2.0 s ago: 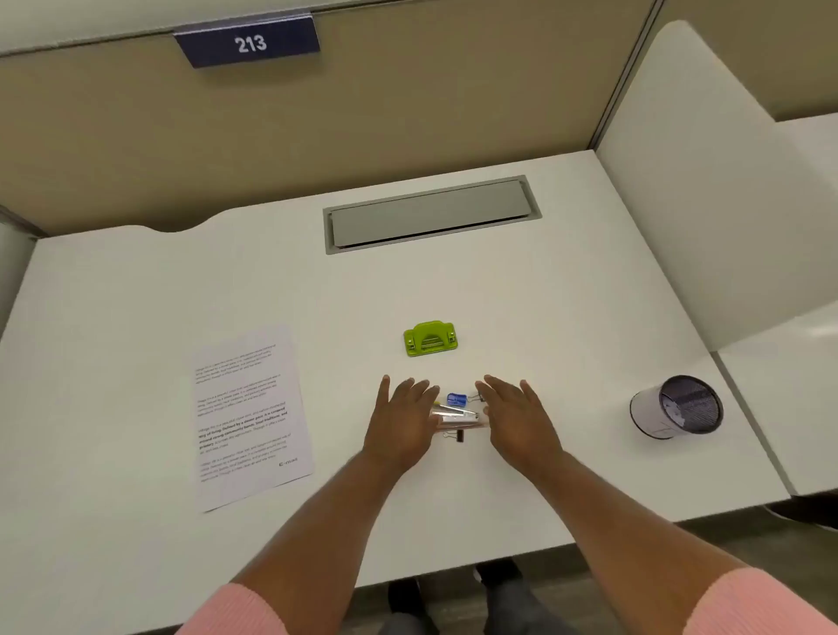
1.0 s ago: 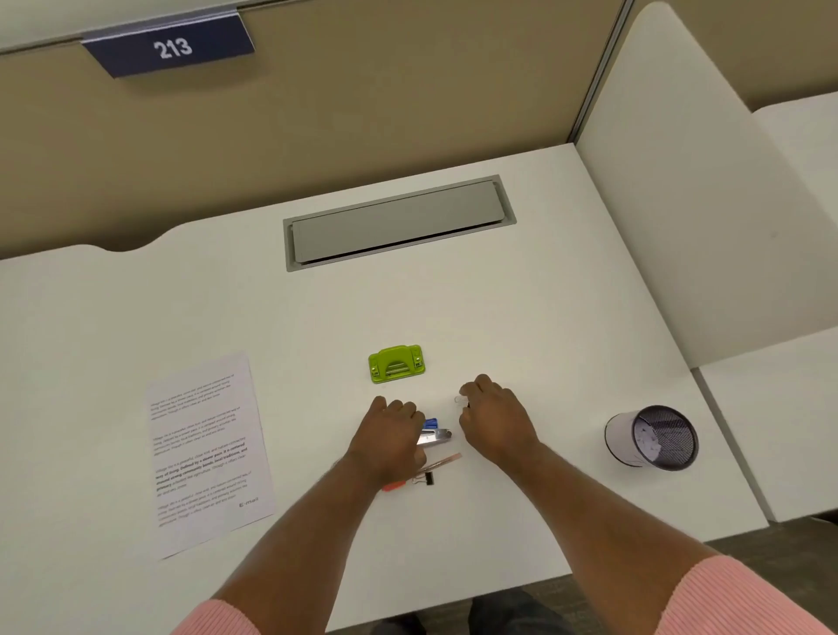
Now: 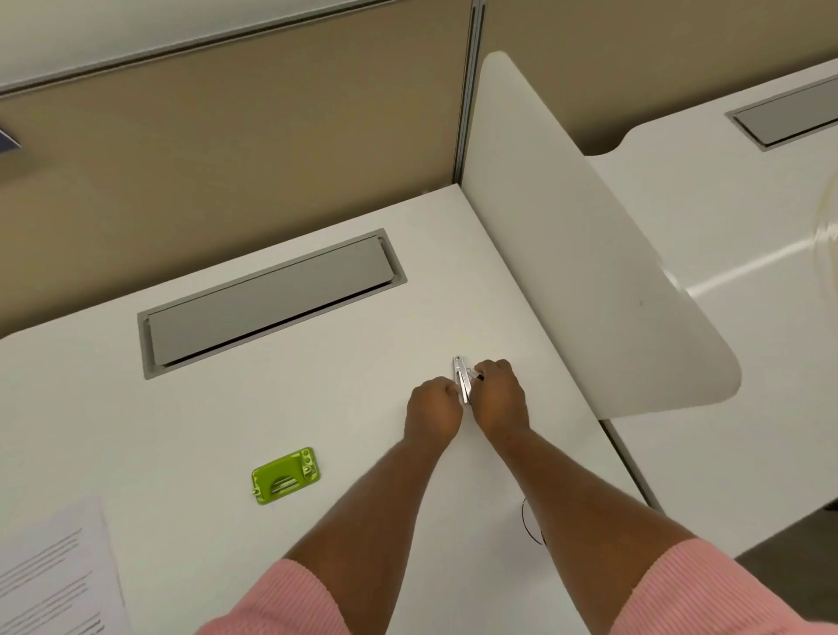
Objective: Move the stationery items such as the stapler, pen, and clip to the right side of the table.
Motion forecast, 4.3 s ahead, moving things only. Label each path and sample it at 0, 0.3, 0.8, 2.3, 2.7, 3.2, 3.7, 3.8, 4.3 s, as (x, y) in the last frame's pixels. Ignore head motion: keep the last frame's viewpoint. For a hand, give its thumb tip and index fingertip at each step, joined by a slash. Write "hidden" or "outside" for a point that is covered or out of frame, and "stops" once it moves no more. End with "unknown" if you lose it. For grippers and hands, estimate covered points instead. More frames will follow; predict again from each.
orange pen: (344, 582) (344, 582) (344, 582) (321, 591) (333, 530) (411, 411) (442, 383) (447, 377) (460, 387)
small blue sharpener: hidden hidden hidden (330, 539) (367, 482) (465, 403) (496, 376) (496, 374) (492, 380)
left hand: (447, 394)/(452, 408) (453, 392)/(447, 379) (402, 455)/(370, 405) (287, 611)/(283, 607) (305, 569)/(303, 570) (399, 451)/(395, 459) (441, 410)/(433, 421) (445, 405)/(439, 417) (450, 408)/(448, 387)
right hand: (481, 386)/(478, 378) (474, 385)/(478, 371) (429, 442)/(454, 388) (341, 556)/(331, 534) (370, 498)/(371, 479) (462, 413)/(469, 401) (498, 383)/(502, 375) (500, 382)/(502, 376) (494, 391)/(502, 368)

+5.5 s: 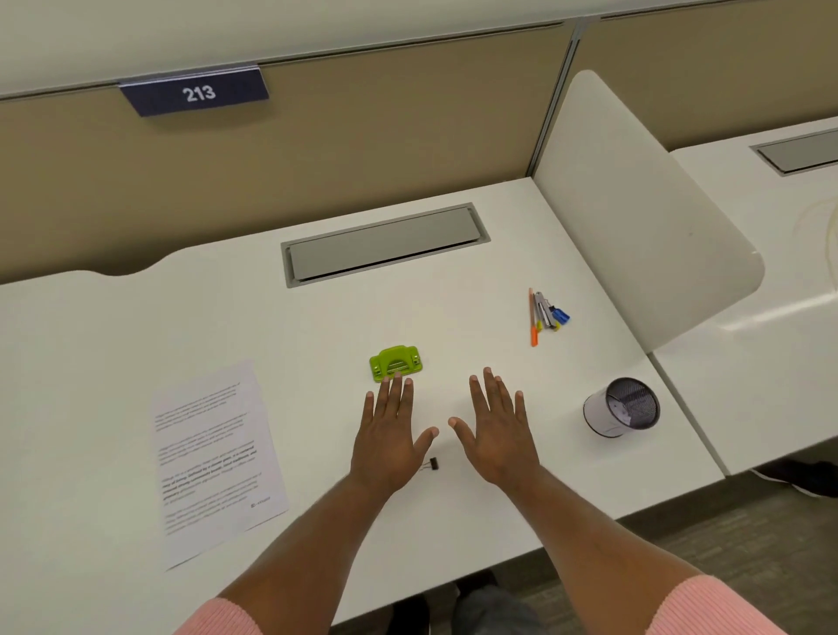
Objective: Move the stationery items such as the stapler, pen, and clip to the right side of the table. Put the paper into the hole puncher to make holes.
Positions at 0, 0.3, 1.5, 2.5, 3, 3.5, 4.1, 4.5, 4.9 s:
black binder clip: (432, 465) (432, 465) (509, 390) (555, 337) stops
left hand: (430, 427)/(402, 382) (407, 454)/(381, 408) (488, 398)/(478, 359) (521, 362)/(507, 329) (522, 353)/(504, 320) (474, 377)/(451, 338) (389, 429)/(358, 388) (316, 465)/(280, 427) (243, 487)/(202, 463)
right hand: (453, 420)/(475, 379) (436, 448)/(445, 412) (516, 393)/(512, 371) (568, 330)/(564, 326) (546, 340)/(559, 322) (493, 369)/(515, 336) (411, 413)/(429, 367) (338, 444)/(353, 394) (276, 465)/(287, 413)

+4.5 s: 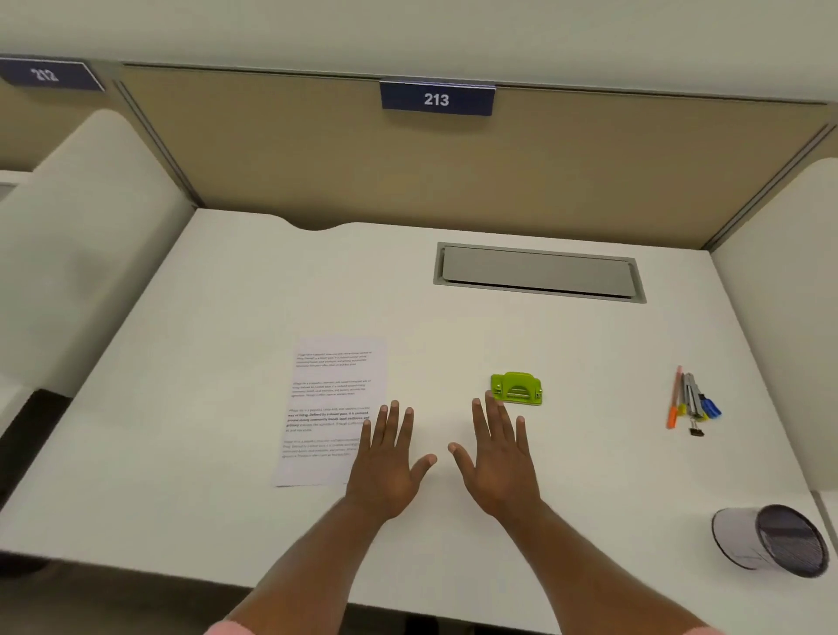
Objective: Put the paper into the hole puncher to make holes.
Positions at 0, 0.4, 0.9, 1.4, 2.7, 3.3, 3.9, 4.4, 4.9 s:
printed paper sheets: (330, 410) (330, 410) (330, 410) (344, 408) (419, 474) (474, 497) (501, 488) (514, 477) (512, 457)
left hand: (430, 454)/(406, 406) (363, 445)/(333, 409) (318, 420)/(278, 405) (311, 417)/(276, 404) (382, 441)/(382, 442) (459, 448)/(460, 443) (473, 426)/(482, 427) (459, 417)/(466, 414) (460, 392)/(457, 391)
right hand: (456, 443)/(480, 402) (394, 438)/(414, 396) (359, 419)/(376, 382) (362, 433)/(377, 395) (478, 452)/(489, 428) (550, 454)/(553, 437) (584, 454)/(587, 438) (602, 449)/(606, 435) (599, 431)/(604, 415)

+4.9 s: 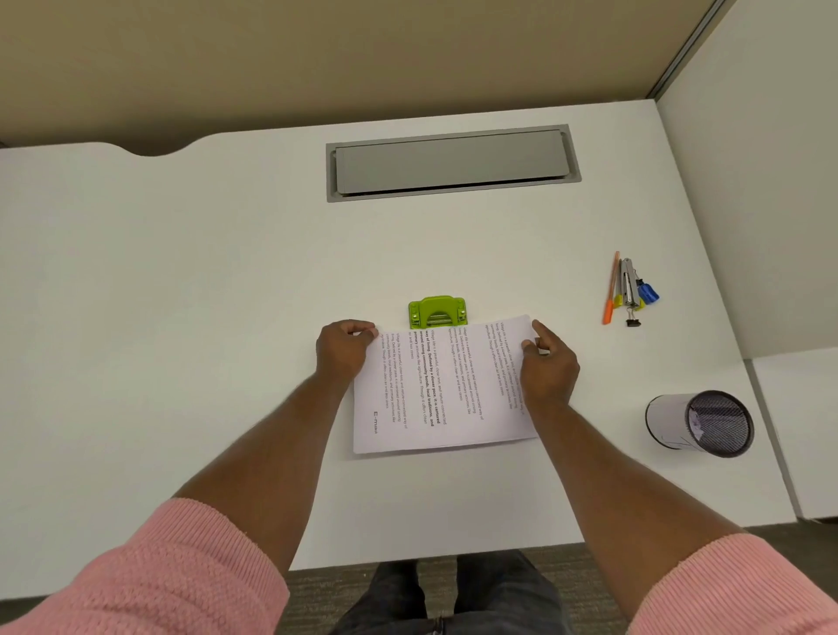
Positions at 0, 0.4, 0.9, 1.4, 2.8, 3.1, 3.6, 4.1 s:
printed paper sheets: (445, 386) (443, 379) (444, 369) (442, 366) (442, 368) (442, 368) (442, 368) (444, 377)
left hand: (373, 332)/(372, 329) (372, 325)/(372, 324) (371, 316)/(370, 313) (389, 323)/(378, 296) (413, 350)/(391, 313) (414, 350)/(391, 314) (420, 334)/(396, 304) (422, 340)/(404, 321)
right hand: (529, 345)/(535, 326) (526, 336)/(531, 319) (521, 328)/(531, 315) (493, 310)/(498, 294) (410, 260)/(428, 237) (409, 256)/(429, 235) (480, 301)/(482, 274) (463, 342)/(473, 299)

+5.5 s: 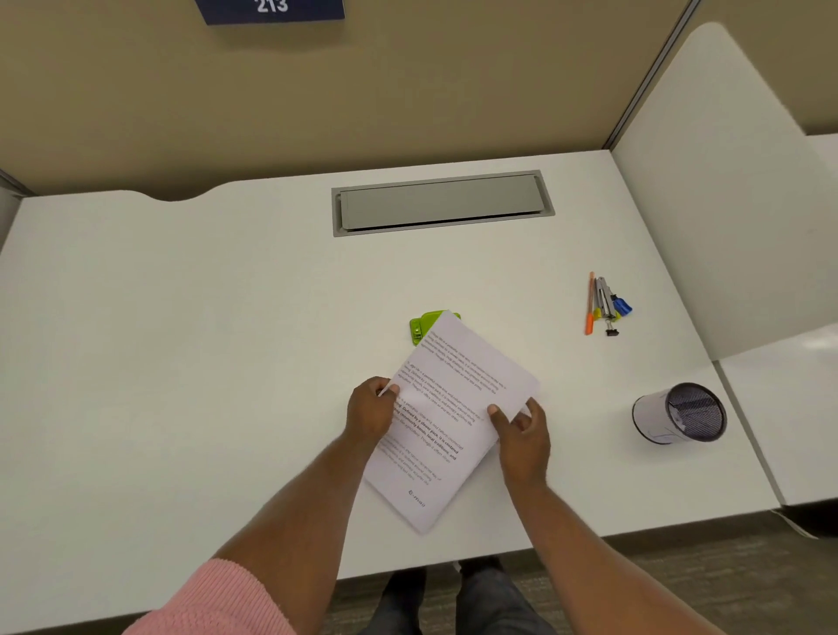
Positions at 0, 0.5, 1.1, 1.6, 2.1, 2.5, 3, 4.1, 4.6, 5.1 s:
printed paper sheets: (443, 418) (437, 377) (436, 376) (442, 373) (446, 356) (445, 363) (443, 373) (435, 354) (350, 328) (288, 389)
left hand: (392, 388)/(395, 395) (375, 384)/(381, 382) (375, 397)/(385, 377) (380, 383)/(390, 369) (383, 369)/(390, 364) (377, 369)/(388, 364) (383, 387)/(391, 376) (384, 395)/(385, 375) (287, 366)/(286, 356) (222, 408)/(224, 393)
right hand: (490, 412)/(514, 399) (472, 381)/(476, 364) (478, 385)/(479, 367) (482, 376)/(491, 357) (495, 354)/(492, 344) (500, 359)/(495, 346) (495, 373)/(492, 358) (494, 378)/(479, 372) (424, 349)/(413, 341) (337, 390)/(332, 376)

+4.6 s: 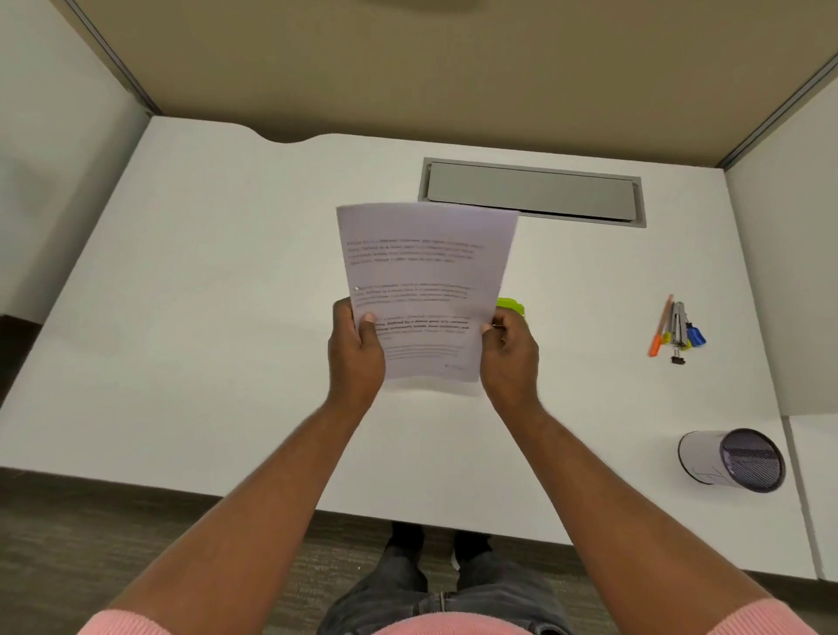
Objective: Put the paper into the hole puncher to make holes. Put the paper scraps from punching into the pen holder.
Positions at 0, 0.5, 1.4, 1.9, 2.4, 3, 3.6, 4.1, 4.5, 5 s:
printed paper sheets: (426, 295) (351, 338) (329, 338) stops
left hand: (364, 315)/(365, 307) (293, 340)/(296, 328) (347, 347)/(347, 327) (445, 356)/(450, 330) (464, 410)/(461, 374) (463, 409)/(459, 370) (463, 409)/(459, 369) (454, 413)/(458, 370) stops
right hand: (491, 331)/(482, 321) (396, 349)/(394, 335) (452, 363)/(446, 349) (491, 366)/(479, 335) (519, 413)/(509, 383) (483, 420)/(483, 380) (489, 435)/(493, 391) (489, 433)/(496, 390) (488, 437)/(518, 394) (471, 460)/(486, 409)

